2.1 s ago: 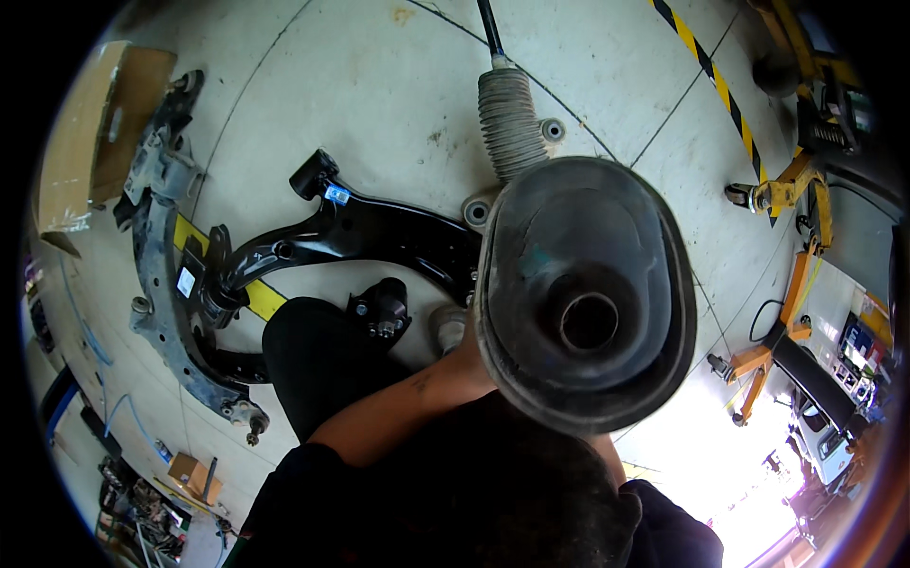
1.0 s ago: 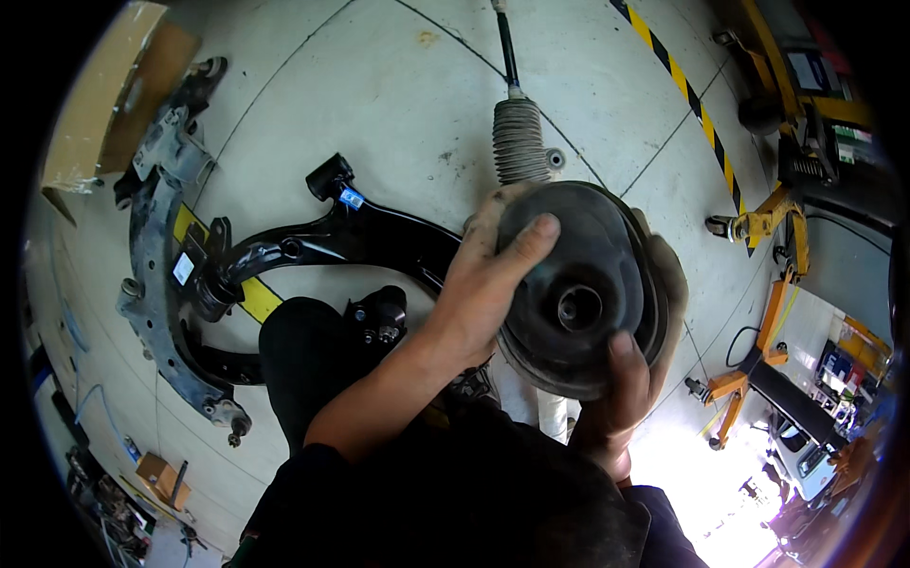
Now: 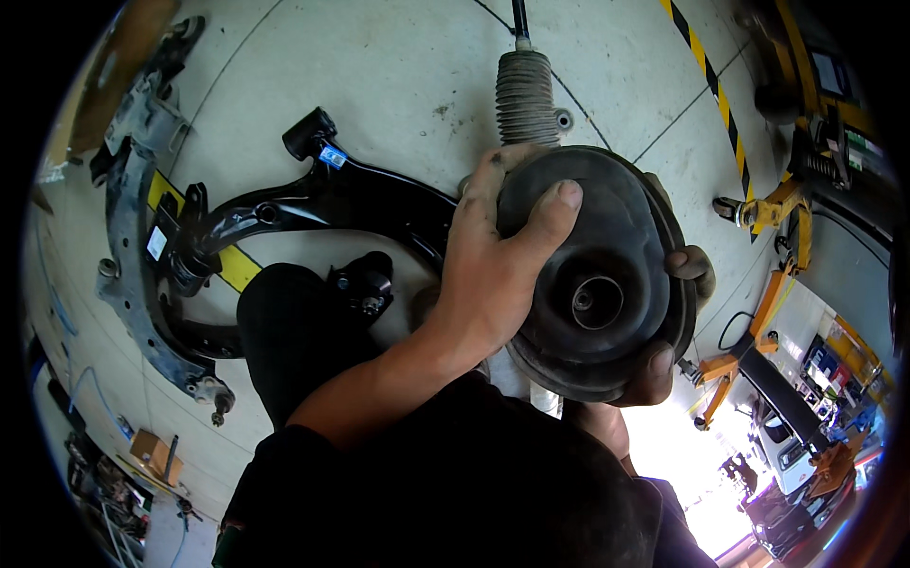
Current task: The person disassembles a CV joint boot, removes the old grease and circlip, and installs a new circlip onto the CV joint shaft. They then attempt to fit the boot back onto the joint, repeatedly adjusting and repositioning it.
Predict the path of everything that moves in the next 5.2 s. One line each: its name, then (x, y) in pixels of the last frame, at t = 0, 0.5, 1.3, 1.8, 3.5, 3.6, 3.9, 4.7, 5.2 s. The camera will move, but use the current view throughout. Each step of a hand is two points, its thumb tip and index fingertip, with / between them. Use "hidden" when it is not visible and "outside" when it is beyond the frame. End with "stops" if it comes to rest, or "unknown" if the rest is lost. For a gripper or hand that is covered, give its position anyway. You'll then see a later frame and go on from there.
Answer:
oval rubber dust boot with dirty housing: (597, 273) (592, 270) (592, 271) (597, 278) (543, 282) (539, 280) (484, 291) (493, 294) (499, 296)
left hand: (577, 180)/(557, 162) (579, 202)/(546, 160) (581, 193)/(560, 160) (608, 190)/(589, 160) (557, 368)/(574, 220) (567, 353)/(565, 207) (552, 289)/(484, 155) (568, 270)/(445, 186) (520, 350)/(473, 228)
right hand: (671, 348)/(679, 242) (667, 378)/(681, 254) (649, 360)/(666, 266) (635, 361)/(680, 267) (645, 307)/(663, 294) stops

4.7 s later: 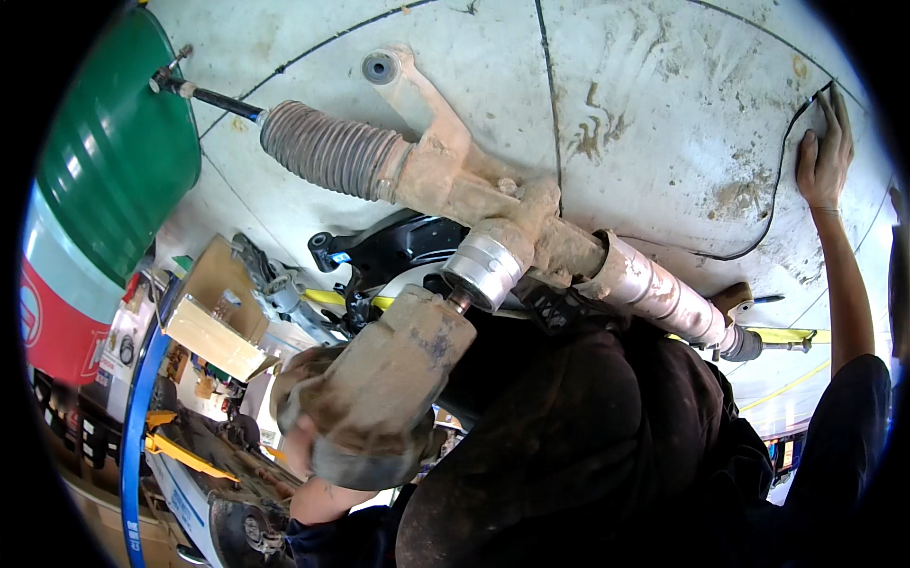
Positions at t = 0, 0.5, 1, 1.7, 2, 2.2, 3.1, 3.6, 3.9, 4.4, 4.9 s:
oval rubber dust boot with dirty housing: (377, 386) (386, 382) (384, 373) (382, 371) (401, 367) (359, 406) (376, 410) (369, 411) (366, 414) (353, 408) (375, 409)
left hand: (312, 433)/(305, 365) (396, 425)/(340, 358) (424, 419)/(318, 365) (415, 385)/(330, 384) (456, 386)/(309, 343) (386, 432)/(275, 333) (317, 352)/(352, 328) (336, 355)/(354, 324) (348, 378)/(355, 351) (332, 393)/(353, 344) (335, 382)/(378, 348)
right hand: (814, 126)/(821, 93) (813, 126)/(821, 93) (812, 123)/(821, 90) (805, 119)/(814, 85) (808, 117)/(819, 82) (814, 109)/(822, 78) (290, 370)/(314, 352) (309, 372)/(323, 360) (328, 374)/(333, 360) (299, 399)/(327, 373) (303, 381)/(337, 361)

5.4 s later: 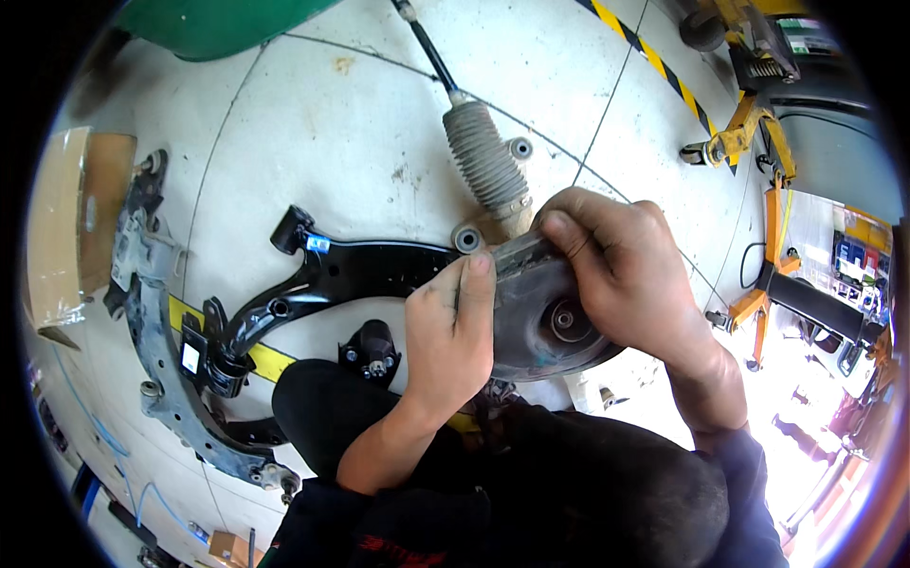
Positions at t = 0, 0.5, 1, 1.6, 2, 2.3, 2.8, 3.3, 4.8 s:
oval rubber dust boot with dirty housing: (547, 312) (525, 319) (544, 312) (547, 296) (568, 289) (569, 280) (571, 224) (596, 218) (594, 219)
steering rack with ribbed bellows: (515, 220) (515, 220) (515, 220) (515, 220) (515, 220) (515, 220) (546, 378) (548, 329) (499, 287)
left hand: (476, 256)/(484, 304) (449, 258)/(466, 299) (531, 395)/(468, 313) (522, 315)/(526, 264) (573, 336)/(542, 269) (565, 327)/(540, 254) (580, 379)/(555, 265) (552, 301)/(580, 260) (623, 366)/(585, 295)
right hand: (549, 225)/(550, 231) (523, 224)/(523, 225) (510, 255)/(493, 245) (653, 213)/(557, 219) (681, 220)/(601, 223) (697, 205)/(624, 199) (780, 265)/(672, 116) (620, 187)/(610, 199) (574, 308)/(614, 296)

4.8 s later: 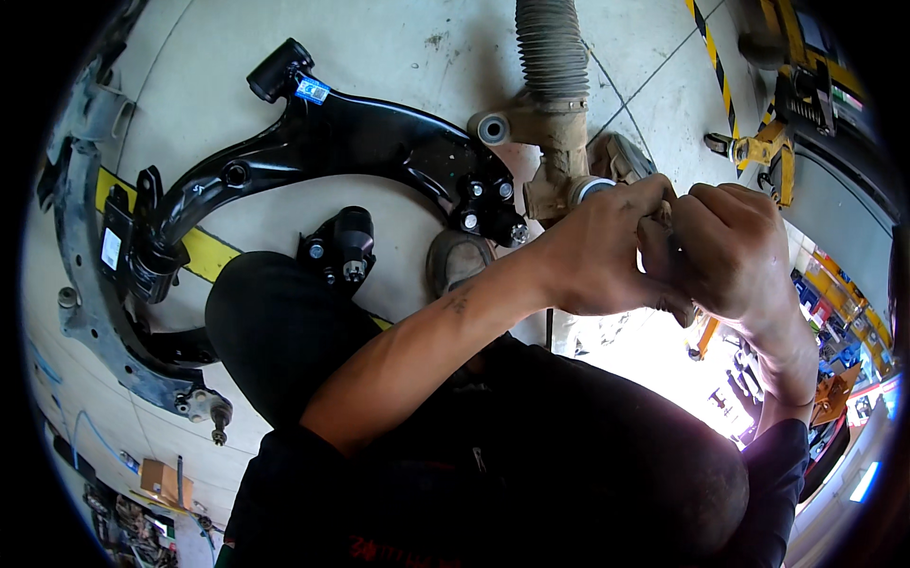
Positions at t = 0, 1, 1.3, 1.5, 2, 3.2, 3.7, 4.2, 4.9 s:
steering rack with ribbed bellows: (563, 192) (577, 257) (562, 189) (561, 181) (559, 188) (597, 261) (540, 226) (544, 228) (655, 228)
black and blue pick tool: hidden hidden hidden hidden hidden (567, 349) (608, 327) (598, 322) (649, 254)
left hand: (679, 321)/(654, 232) (595, 242)/(616, 145) (655, 320)/(683, 179) (671, 322)/(685, 183) (708, 312)/(713, 195) (602, 191)/(602, 159) (523, 112)/(534, 93) (544, 121)/(542, 135) (601, 122)/(615, 214)
right hand: (647, 243)/(697, 243) (611, 232)/(639, 202) (633, 240)/(664, 229) (638, 251)/(671, 239) (671, 245)/(690, 221) (616, 338)/(616, 350) (596, 324)/(591, 321) (582, 335)/(584, 305) (675, 306)/(671, 260)

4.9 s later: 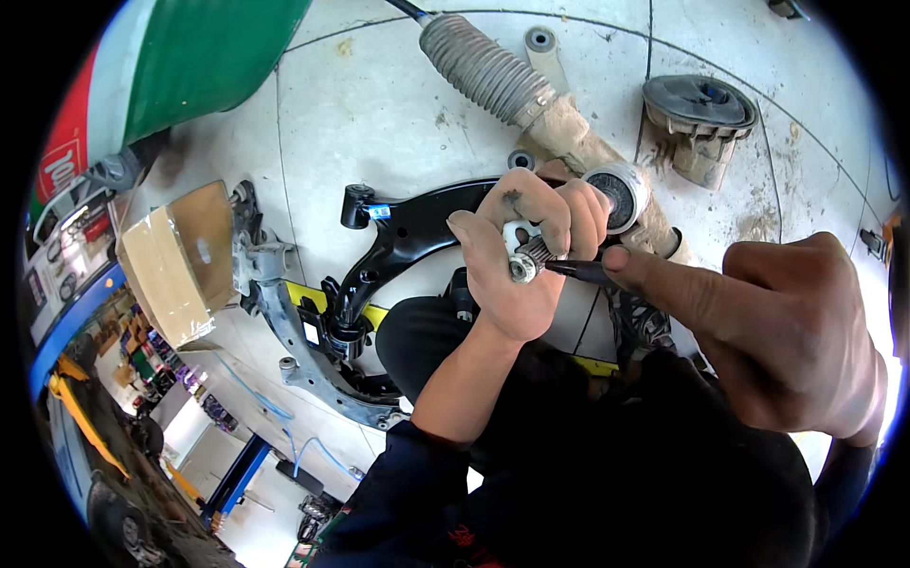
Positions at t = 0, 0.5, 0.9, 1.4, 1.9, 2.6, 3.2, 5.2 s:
steering rack with ribbed bellows: (637, 216) (620, 227) (621, 233) (604, 237) (602, 232) (581, 249) (560, 264) (583, 262)
black and blue pick tool: (586, 271) (588, 279) (593, 275) (607, 269) (604, 254) (614, 273) (621, 281) (546, 263)
left hand: (397, 218)/(543, 239) (420, 217)/(555, 232) (417, 216)/(551, 233) (517, 244)/(546, 248) (513, 236)/(531, 250) (515, 229)/(536, 241) (548, 293)/(532, 194) (578, 158)/(598, 143)
right hand: (717, 313)/(636, 264) (706, 336)/(641, 262) (682, 313)/(625, 253) (679, 292)/(634, 245) (705, 292)/(645, 220) (714, 319)/(659, 255) (624, 313)/(614, 299) (528, 292)/(522, 283)

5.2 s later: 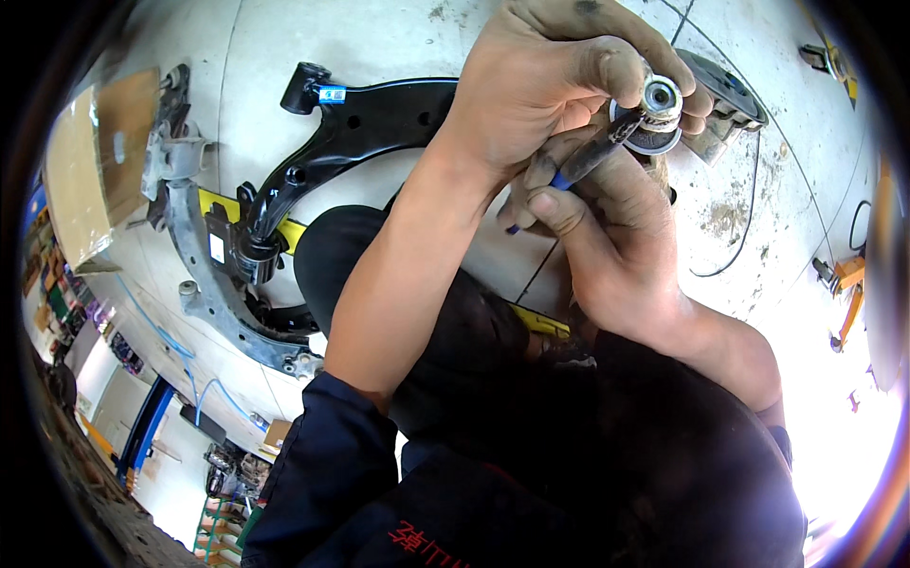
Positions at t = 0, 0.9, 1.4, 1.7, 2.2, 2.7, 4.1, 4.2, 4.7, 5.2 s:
steering rack with ribbed bellows: (651, 163) (698, 131) (691, 142) (685, 126) (677, 101) (610, 164) (678, 276) (677, 253) (684, 269) (675, 275)
black and blue pick tool: (586, 159) (686, 197) (683, 193) (674, 174) (633, 181) (709, 204) hidden hidden hidden hidden
left hand: (686, 47)/(719, 43) (535, 76)/(641, 86) (600, 72)/(638, 81) (595, 80)/(624, 80) (614, 98)/(629, 100) (652, 96)/(665, 102) (454, 75)/(534, 50) (441, 74)/(509, 43) (445, 83)/(495, 56) (454, 98)/(494, 75)
right hand: (536, 199)/(533, 185) (713, 260)/(686, 184) (730, 257)/(715, 184) (698, 213)/(676, 151) (683, 245)/(662, 174) (727, 261)/(708, 183) (567, 158)/(560, 138) (558, 132)/(555, 120) (496, 165)/(484, 138) (496, 89)/(476, 46)

